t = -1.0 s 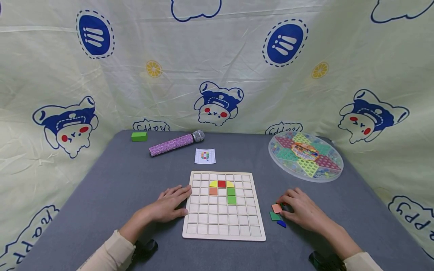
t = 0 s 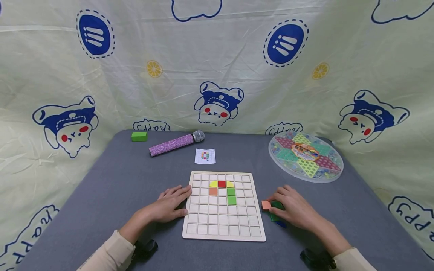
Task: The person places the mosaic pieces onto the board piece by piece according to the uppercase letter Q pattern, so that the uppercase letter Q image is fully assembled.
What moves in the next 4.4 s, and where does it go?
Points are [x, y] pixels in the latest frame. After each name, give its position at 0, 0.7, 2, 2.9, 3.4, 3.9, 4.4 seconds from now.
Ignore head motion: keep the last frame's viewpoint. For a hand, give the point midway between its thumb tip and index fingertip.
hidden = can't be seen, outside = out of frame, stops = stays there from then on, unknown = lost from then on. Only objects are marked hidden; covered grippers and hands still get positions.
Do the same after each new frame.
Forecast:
orange square tile: [267, 205] [234, 202] [213, 197] stops
right hand: [274, 205] [244, 201] [224, 198] [223, 198] [224, 197] [234, 194] [253, 196]

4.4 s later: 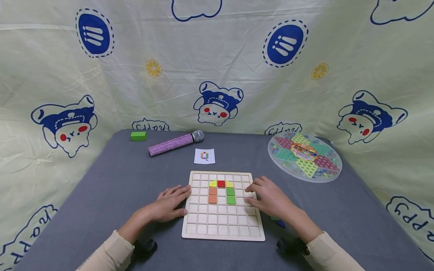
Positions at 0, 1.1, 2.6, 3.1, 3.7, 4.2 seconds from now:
dark green quarter-circle tile: [275, 218] [273, 216] [267, 215] [269, 216] [262, 211] [231, 206]
right hand: [252, 196] [281, 217] [272, 213] [273, 215] [269, 210] [242, 207]

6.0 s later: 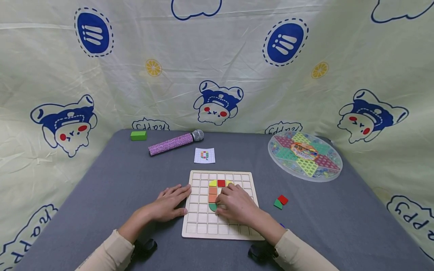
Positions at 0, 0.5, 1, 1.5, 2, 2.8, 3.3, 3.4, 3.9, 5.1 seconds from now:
red square tile: [283, 199] [283, 199] [283, 199] [283, 199] [283, 200] [283, 198] [283, 198] [282, 198] [268, 201] [226, 209]
right hand: [225, 205] [245, 198] [275, 197] [288, 199] [290, 201] [292, 201] [291, 199] [290, 199] [277, 202] [237, 208]

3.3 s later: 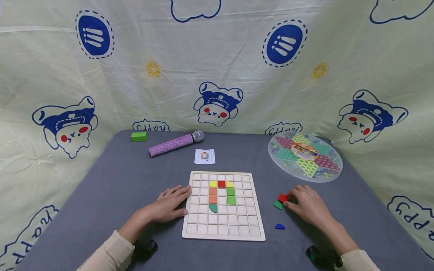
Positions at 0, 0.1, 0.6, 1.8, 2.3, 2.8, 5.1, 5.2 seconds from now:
red square tile: [283, 198] [281, 199] [268, 202] [226, 210] [223, 208] stops
right hand: [291, 200] [290, 200] [277, 203] [237, 208] [233, 207] [233, 207] [283, 202] [284, 202]

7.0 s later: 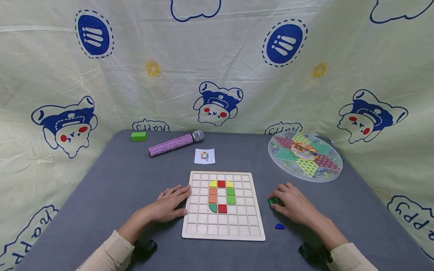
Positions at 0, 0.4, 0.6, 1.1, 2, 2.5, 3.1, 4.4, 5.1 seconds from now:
dark green quarter-circle tile: [273, 202] [265, 204] [257, 206] [240, 209] [235, 208] stops
right hand: [277, 202] [268, 204] [261, 206] [245, 208] unknown

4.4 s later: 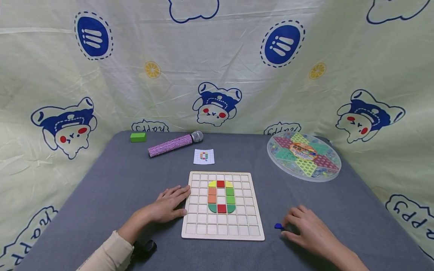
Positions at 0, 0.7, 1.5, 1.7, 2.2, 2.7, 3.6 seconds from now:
blue semicircle tile: [278, 226] [278, 226] [275, 222] [275, 222] [262, 218] [244, 218] [232, 219]
right hand: [289, 230] [289, 232] [283, 222] [282, 222] [269, 218] [251, 217] [239, 217]

